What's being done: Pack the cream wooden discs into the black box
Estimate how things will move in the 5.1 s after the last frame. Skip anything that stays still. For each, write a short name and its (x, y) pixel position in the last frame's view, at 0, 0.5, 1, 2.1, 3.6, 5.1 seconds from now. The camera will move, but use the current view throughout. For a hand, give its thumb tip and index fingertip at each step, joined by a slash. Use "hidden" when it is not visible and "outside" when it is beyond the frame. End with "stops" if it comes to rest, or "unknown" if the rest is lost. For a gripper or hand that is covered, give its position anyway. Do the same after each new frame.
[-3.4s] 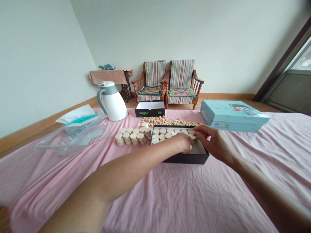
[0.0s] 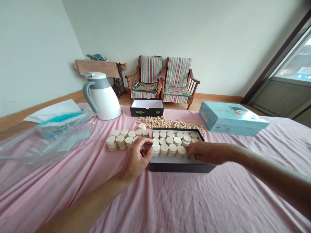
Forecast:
stack of cream wooden discs: (142, 127) (142, 127) (142, 127) (142, 127) (159, 122) (191, 149)
left hand: (153, 148)/(153, 144) (153, 148)/(153, 144) (140, 137)/(141, 136) (110, 141)/(112, 138) (105, 138)/(106, 136) (192, 150)/(194, 138)

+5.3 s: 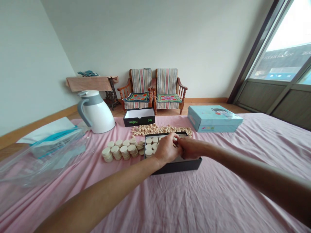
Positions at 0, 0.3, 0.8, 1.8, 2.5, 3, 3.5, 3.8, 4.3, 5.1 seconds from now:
left hand: (180, 150)/(181, 140) (173, 149)/(176, 149) (172, 152)/(175, 154) (139, 165)/(144, 161) (145, 169)/(151, 165) stops

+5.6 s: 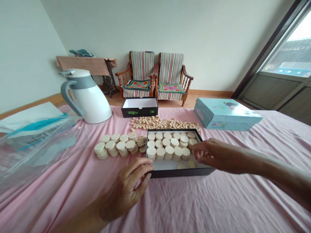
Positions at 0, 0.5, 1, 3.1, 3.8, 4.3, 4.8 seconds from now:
left hand: (147, 174)/(154, 170) (147, 174)/(154, 172) (147, 174)/(154, 171) (147, 174)/(154, 170) (146, 175)/(153, 171) (146, 174)/(153, 171) (171, 177)/(178, 171)
right hand: (200, 158)/(201, 165) (197, 149)/(197, 154) (196, 154)/(194, 157) (199, 158)/(196, 157) (193, 159)/(197, 165) (191, 155)/(193, 162) (190, 162)/(197, 174)

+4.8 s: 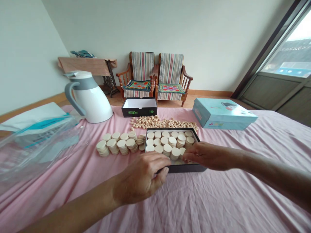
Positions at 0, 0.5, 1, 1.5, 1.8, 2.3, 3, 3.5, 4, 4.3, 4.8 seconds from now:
cream wooden disc: hidden hidden hidden hidden hidden hidden (190, 150) (188, 140) (175, 140) (191, 135) hidden
left hand: (167, 171)/(174, 166) (183, 182)/(177, 174) (180, 178)/(179, 172) (180, 176)/(181, 174) (178, 172)/(180, 173) (176, 171)/(179, 173) (169, 153)/(176, 151) (165, 141)/(162, 140) (179, 139)/(170, 140) (160, 153)/(161, 148) (154, 169)/(150, 173)
right hand: (186, 158)/(192, 170) (184, 166)/(189, 175) (180, 164)/(189, 172) (197, 155)/(197, 157) (199, 157)/(199, 160) (202, 161)/(199, 164) (196, 147)/(191, 147) (189, 139)/(185, 141) (177, 145)/(171, 143) (190, 139)/(187, 136) (181, 148)/(189, 149)

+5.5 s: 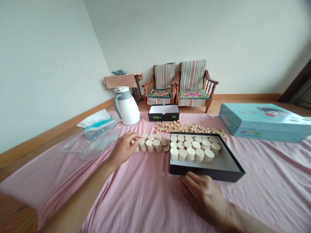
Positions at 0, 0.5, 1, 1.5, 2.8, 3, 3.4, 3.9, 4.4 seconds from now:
stack of cream wooden discs: (136, 146) (135, 145) (135, 146) (136, 148) (215, 147) (225, 154) (224, 155) (224, 157) (224, 158)
left hand: (140, 141)/(142, 139) (137, 149)/(135, 144) (139, 150)/(136, 147) (138, 153)/(139, 149) (214, 153)/(215, 150) (226, 160)/(223, 155) (226, 163)/(223, 156) (219, 163)/(221, 157) (220, 164)/(219, 157)
right hand: (184, 185)/(183, 192) (185, 188)/(182, 191) (185, 188)/(185, 194) (185, 187)/(181, 191) (244, 146)/(239, 146) (244, 146)/(239, 146) (242, 148)/(236, 147) (238, 149)/(233, 150) (237, 150)/(231, 152)

